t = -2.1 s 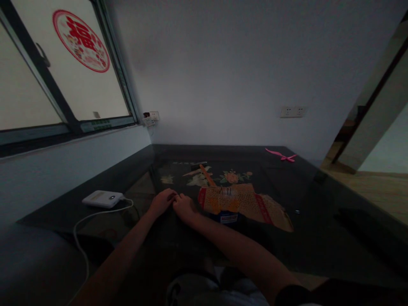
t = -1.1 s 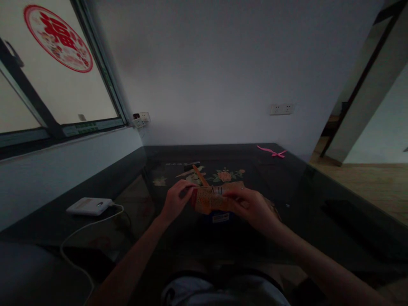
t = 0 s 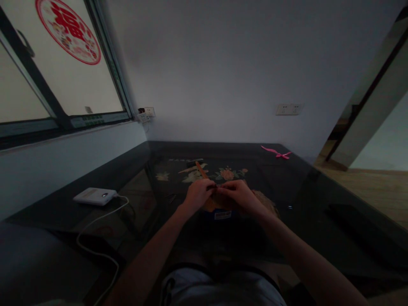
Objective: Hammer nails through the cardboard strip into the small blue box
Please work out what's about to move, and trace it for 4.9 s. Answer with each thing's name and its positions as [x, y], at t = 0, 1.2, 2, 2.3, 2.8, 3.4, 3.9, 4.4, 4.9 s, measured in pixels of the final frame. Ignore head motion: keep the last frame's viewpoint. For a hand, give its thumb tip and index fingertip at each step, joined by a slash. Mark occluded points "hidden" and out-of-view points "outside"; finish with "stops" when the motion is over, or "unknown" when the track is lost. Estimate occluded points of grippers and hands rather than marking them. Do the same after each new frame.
left hand: [214, 189]/[216, 189] [166, 194]/[169, 192] [167, 196]/[171, 191] [167, 197]/[172, 191] [165, 197]/[171, 190] [166, 199]/[172, 191] [166, 197]/[171, 190] [168, 189]/[168, 188] [166, 186]/[167, 185]
right hand: [217, 191]/[217, 197] [169, 198]/[168, 200] [171, 193]/[168, 196] [171, 195]/[170, 196] [170, 199]/[170, 196] [173, 198]/[176, 194] [170, 199]/[172, 194] [172, 188]/[170, 190] [173, 183]/[172, 184]

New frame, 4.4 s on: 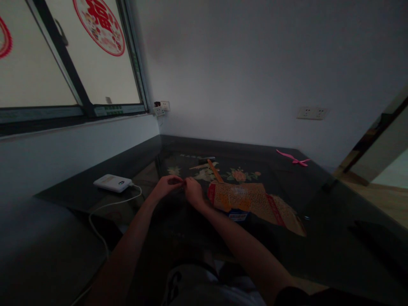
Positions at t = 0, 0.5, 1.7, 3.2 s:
right hand: [186, 184]/[183, 185] [187, 178]/[185, 180] [190, 188]/[185, 185] [187, 214]/[177, 214]

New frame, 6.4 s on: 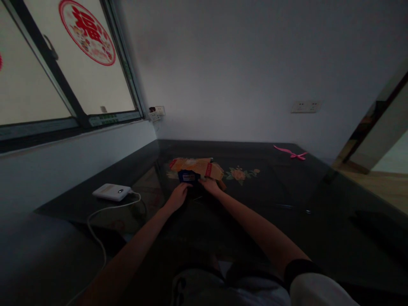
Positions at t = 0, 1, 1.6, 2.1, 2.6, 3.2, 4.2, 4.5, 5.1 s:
left hand: [185, 189]/[193, 187] [186, 198]/[192, 190] [194, 198]/[199, 187] [194, 195]/[199, 190] [212, 205]/[219, 205] [244, 196]/[248, 189] [241, 191]/[247, 195] stops
right hand: [196, 178]/[196, 174] [196, 207]/[193, 196] [223, 190]/[217, 187] [223, 189]/[215, 184] [226, 198]/[219, 192] [240, 196]/[234, 190] [231, 204]/[226, 199] stops

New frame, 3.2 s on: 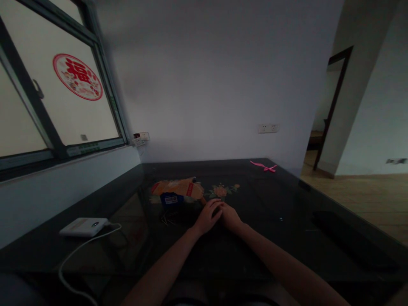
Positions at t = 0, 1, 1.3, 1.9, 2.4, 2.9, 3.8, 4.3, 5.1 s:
right hand: [220, 213]/[215, 208] [212, 222]/[208, 218] [212, 222]/[207, 218] [212, 221]/[207, 217] [211, 222]/[206, 218] stops

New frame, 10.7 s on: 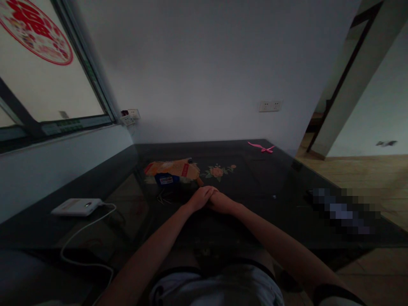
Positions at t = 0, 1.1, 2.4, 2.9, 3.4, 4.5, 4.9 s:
brown cardboard strip with red print: [173, 169] [173, 169] [178, 162] [180, 163] [183, 163] [221, 178] [220, 179]
small blue box: [167, 180] [167, 180] [167, 180] [167, 180] [172, 178] [209, 195] [209, 195]
wooden-handled hammer: [200, 182] [200, 182] [194, 173] [194, 173] [219, 171] [255, 188] [254, 187]
right hand: [207, 205]/[202, 200] [211, 192]/[207, 193] [196, 182]/[198, 178] [198, 185]/[199, 180] [226, 186]/[223, 179] [257, 206]/[255, 196] [257, 205]/[256, 196]

